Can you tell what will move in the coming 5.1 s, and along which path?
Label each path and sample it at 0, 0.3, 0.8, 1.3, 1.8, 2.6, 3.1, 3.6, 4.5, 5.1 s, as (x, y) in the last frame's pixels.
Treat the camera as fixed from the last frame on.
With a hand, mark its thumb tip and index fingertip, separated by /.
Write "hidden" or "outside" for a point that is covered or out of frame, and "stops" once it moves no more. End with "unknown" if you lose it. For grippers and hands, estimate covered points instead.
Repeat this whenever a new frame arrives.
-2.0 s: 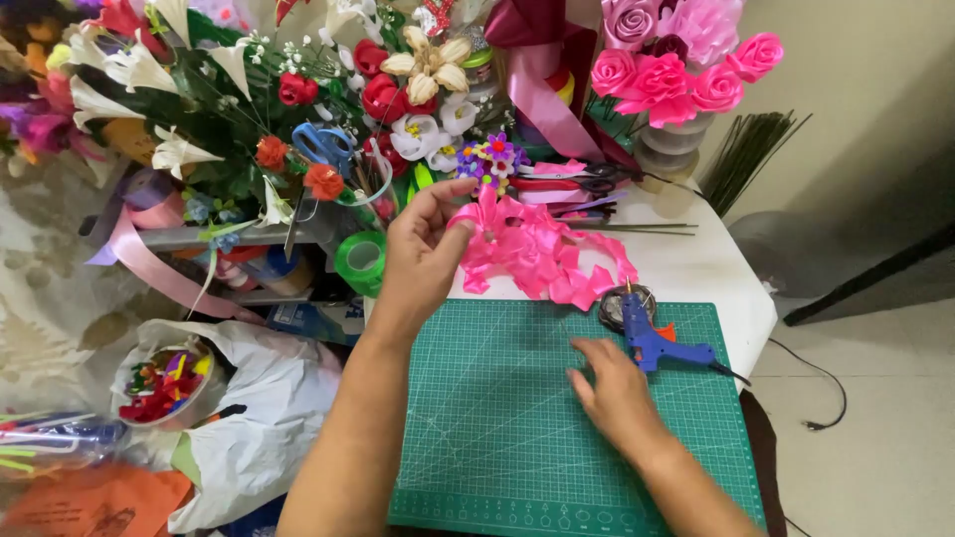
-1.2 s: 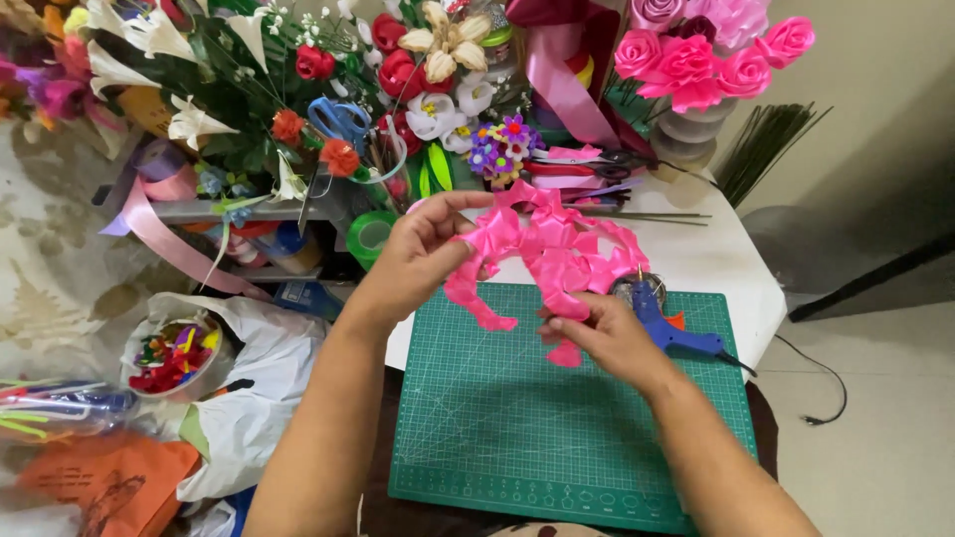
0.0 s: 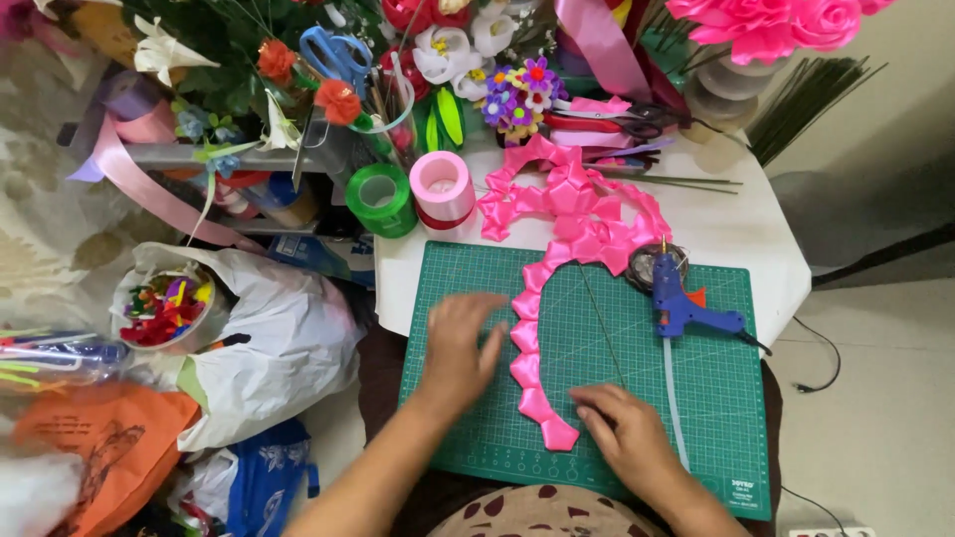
pink satin ribbon petal strip: (549, 261) (546, 266) (556, 264) (567, 250) (569, 261) (554, 259) (576, 241) (553, 250) (538, 253) (538, 253)
blue hot glue gun: (676, 303) (676, 303) (676, 303) (676, 303) (676, 303) (676, 303) (676, 303) (676, 303) (675, 305) (745, 296)
thin green floral wire stem: (604, 331) (604, 331) (619, 363) (628, 375) (627, 378) (629, 382) (635, 395) (629, 377) (638, 404) (638, 404)
left hand: (506, 330)/(507, 305) (521, 395)/(522, 357) (561, 335)/(538, 280) (558, 261)/(558, 245) (609, 204)/(602, 169) (562, 325)/(547, 274) (572, 284)/(571, 237) (527, 364)/(490, 372) (500, 354)/(498, 331) (494, 352)/(500, 327)
right hand: (579, 415)/(569, 394) (552, 438)/(535, 416) (624, 398)/(627, 366) (640, 415)/(632, 387) (640, 426)/(631, 399) (639, 427)/(632, 396) (650, 440)/(639, 418) (637, 405)/(634, 388) (698, 337)/(691, 291) (735, 328)/(749, 303)

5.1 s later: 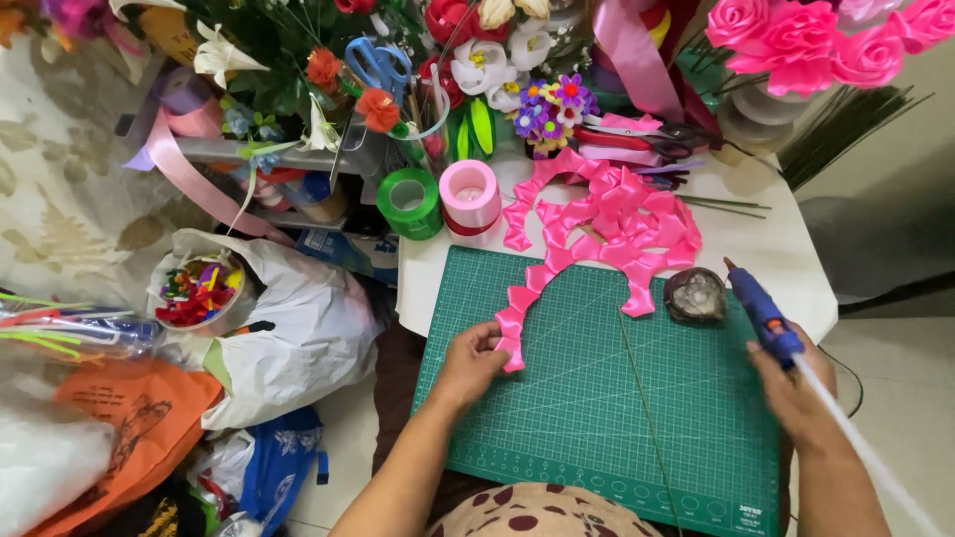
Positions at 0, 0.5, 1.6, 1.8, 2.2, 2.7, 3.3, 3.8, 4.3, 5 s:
blue hot glue gun: (764, 316) (791, 336) (740, 328) (736, 330) (740, 325) (779, 327) (612, 392) (597, 397) stops
left hand: (509, 354)/(516, 330) (502, 351)/(500, 326) (500, 352)/(495, 325) (502, 351)/(498, 325) (502, 352)/(499, 325) (504, 351)/(501, 325) (513, 355)/(513, 321) (518, 356)/(520, 317) (521, 356)/(523, 319) (519, 361)/(526, 324)
right hand: (752, 347)/(767, 323) (779, 355)/(771, 343) (720, 349)/(747, 327) (722, 352)/(741, 329) (724, 342)/(739, 343) (760, 343)/(745, 343) (614, 419)/(620, 386) (598, 417)/(606, 416) stops

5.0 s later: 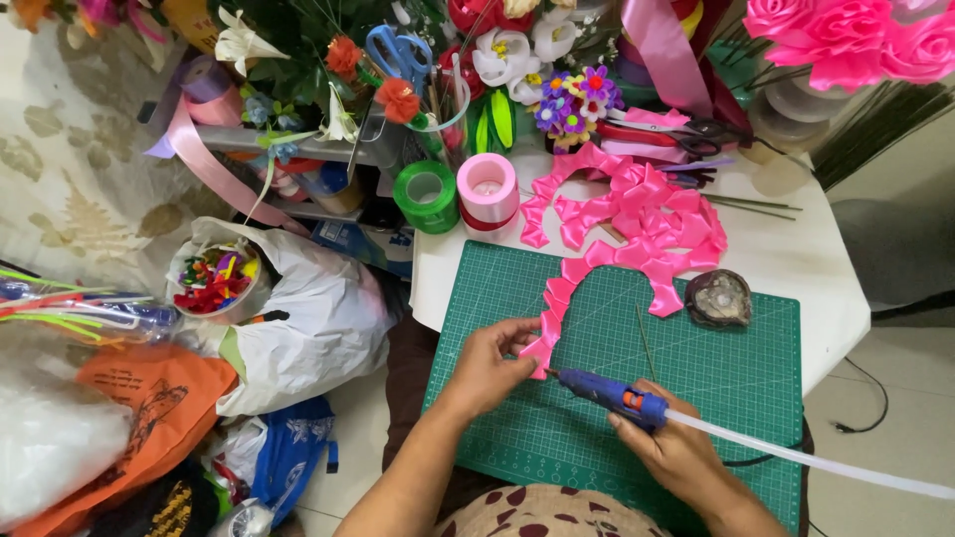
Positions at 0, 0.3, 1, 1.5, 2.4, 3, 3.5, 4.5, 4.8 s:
blue hot glue gun: (615, 397) (615, 392) (627, 372) (760, 313) (766, 320) stops
thin green floral wire stem: (651, 371) (651, 371) (651, 371) (651, 371) (651, 371) (679, 411) (645, 400) (645, 391) (646, 391)
right hand: (612, 415)/(626, 422) (613, 409)/(621, 409) (630, 394)/(637, 391) (751, 326)/(765, 319) (750, 382)/(765, 387) (672, 396)/(671, 395) (625, 410)/(612, 390) (615, 399)/(602, 383) (612, 397)/(600, 384)

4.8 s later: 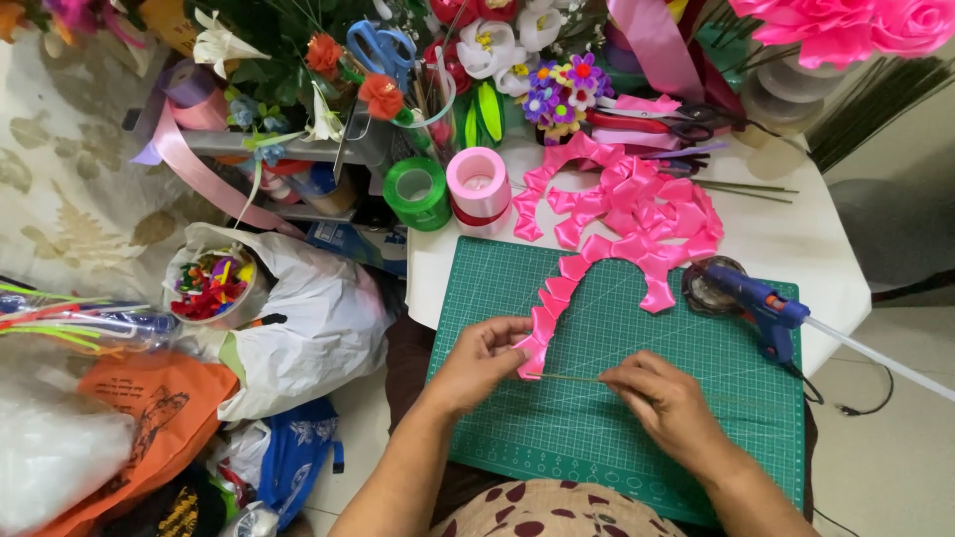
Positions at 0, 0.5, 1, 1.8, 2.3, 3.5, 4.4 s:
pink satin ribbon petal strip: (575, 265) (572, 267) (568, 274) (567, 275) (567, 281) (568, 285) (568, 290)
thin green floral wire stem: (642, 385) (640, 386) (626, 391) (596, 400) (591, 405) (602, 429) (635, 436)
left hand: (529, 349)/(538, 325) (511, 336)/(530, 323) (510, 368)/(509, 319) (497, 339)/(474, 307) (496, 338)/(463, 304) (513, 357)/(483, 331) (531, 379)/(526, 386)
right hand: (612, 390)/(600, 377) (609, 392)/(596, 379) (588, 388)/(576, 375) (557, 387)/(548, 370) (555, 391)/(545, 374) (564, 384)/(521, 363) (583, 420)/(535, 406)

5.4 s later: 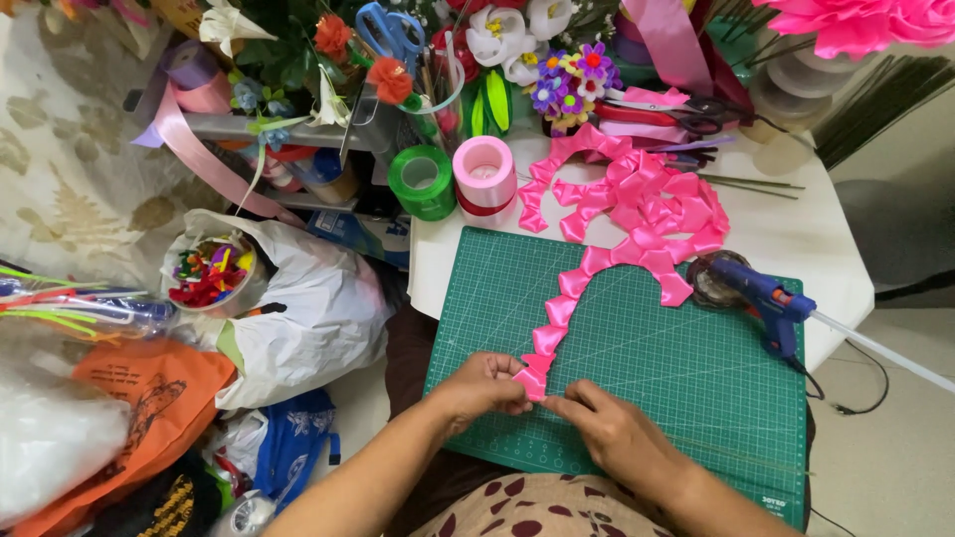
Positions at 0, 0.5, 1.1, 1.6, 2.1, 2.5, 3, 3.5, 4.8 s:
left hand: (529, 395)/(531, 386) (532, 387)/(536, 384) (533, 385)/(535, 391) (532, 384)/(536, 390) (544, 397)/(545, 385) (545, 390)/(542, 381) (546, 390)/(545, 376) (548, 389)/(541, 376) (549, 396)/(541, 378)

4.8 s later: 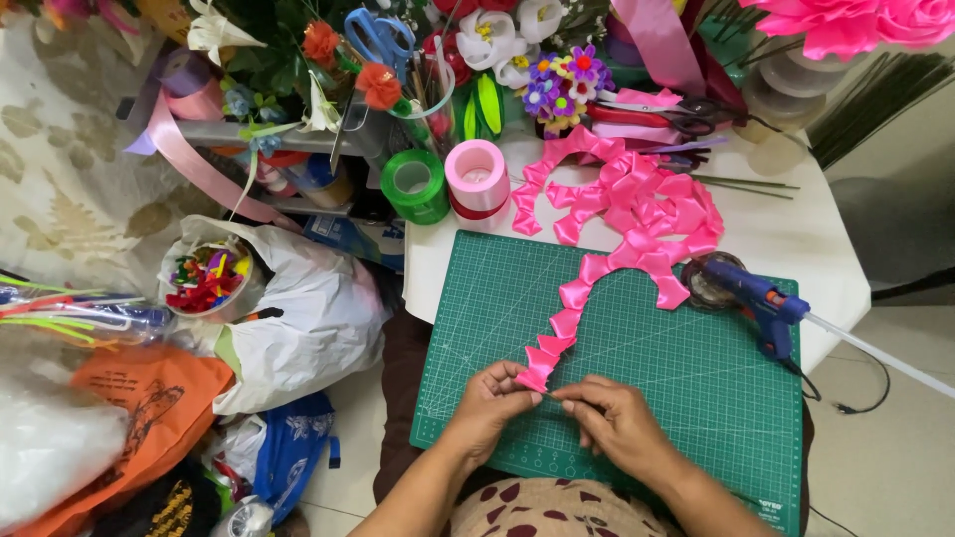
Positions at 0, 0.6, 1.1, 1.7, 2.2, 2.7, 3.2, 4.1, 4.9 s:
left hand: (541, 398)/(533, 380) (541, 395)/(531, 380) (540, 390)/(526, 353) (537, 377)/(516, 343) (539, 383)/(509, 324) (535, 379)/(502, 322) (532, 380)/(506, 321) (533, 378)/(506, 322) (531, 379)/(501, 326)

